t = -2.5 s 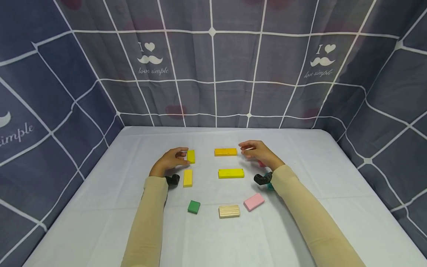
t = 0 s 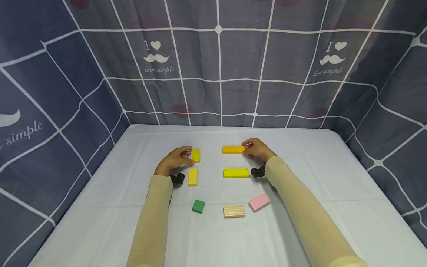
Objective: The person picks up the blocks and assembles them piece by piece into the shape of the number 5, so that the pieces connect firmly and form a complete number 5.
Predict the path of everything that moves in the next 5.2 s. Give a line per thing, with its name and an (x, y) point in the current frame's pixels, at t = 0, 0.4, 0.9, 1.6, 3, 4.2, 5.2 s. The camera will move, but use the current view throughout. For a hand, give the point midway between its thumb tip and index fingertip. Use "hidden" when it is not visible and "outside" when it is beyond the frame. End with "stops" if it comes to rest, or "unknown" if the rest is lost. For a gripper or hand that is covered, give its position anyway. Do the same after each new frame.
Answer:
short bright yellow block: (196, 156) (196, 155) (196, 156) (197, 155) (208, 153) (216, 153) (219, 153)
left hand: (191, 156) (190, 156) (191, 157) (191, 156) (203, 155) (211, 154) (214, 153)

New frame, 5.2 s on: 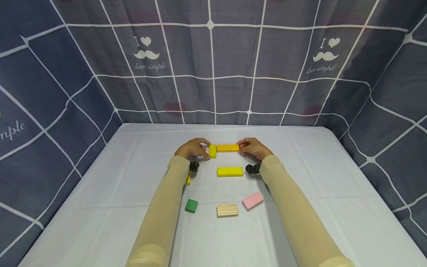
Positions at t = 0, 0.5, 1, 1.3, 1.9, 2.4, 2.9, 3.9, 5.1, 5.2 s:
right hand: (237, 149) (236, 149) (236, 149) (237, 149) (236, 147) (240, 141) (251, 132) (262, 141) (260, 145) (259, 145)

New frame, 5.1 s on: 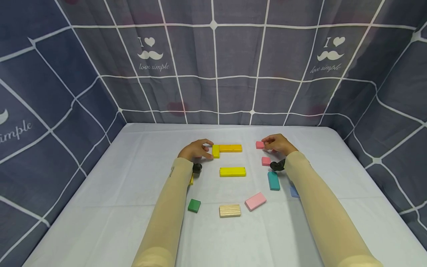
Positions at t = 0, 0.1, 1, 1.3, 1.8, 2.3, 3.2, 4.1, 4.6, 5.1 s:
small pink square block: (260, 145) (260, 145) (254, 146) (251, 148) (248, 148) (246, 148) stops
right hand: (263, 145) (263, 145) (257, 147) (254, 148) (251, 148) (248, 149) (247, 149) (248, 148) stops

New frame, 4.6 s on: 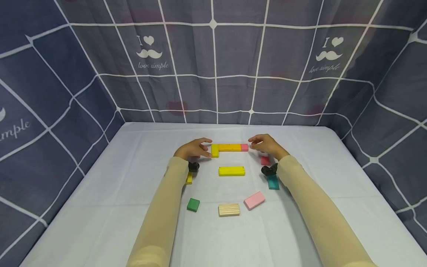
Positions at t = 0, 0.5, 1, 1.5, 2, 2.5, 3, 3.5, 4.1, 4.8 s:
left hand: (211, 150) (207, 145) (207, 144) (203, 149) (197, 156) (189, 163) (184, 169) (181, 175) (181, 178) (182, 178)
right hand: (249, 144) (246, 144) (244, 147) (242, 153) (243, 161) (242, 166) (242, 169) (241, 171) stops

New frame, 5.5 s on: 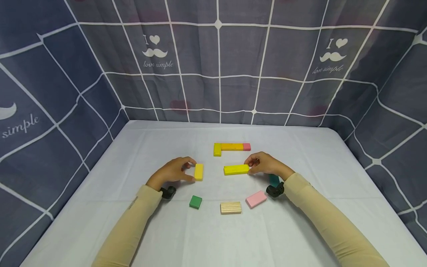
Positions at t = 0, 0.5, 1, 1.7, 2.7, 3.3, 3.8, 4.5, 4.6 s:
short pale yellow block: (199, 172) (203, 171) (208, 170) (214, 167) (217, 163) stops
left hand: (193, 174) (198, 173) (203, 171) (209, 169) (211, 165) stops

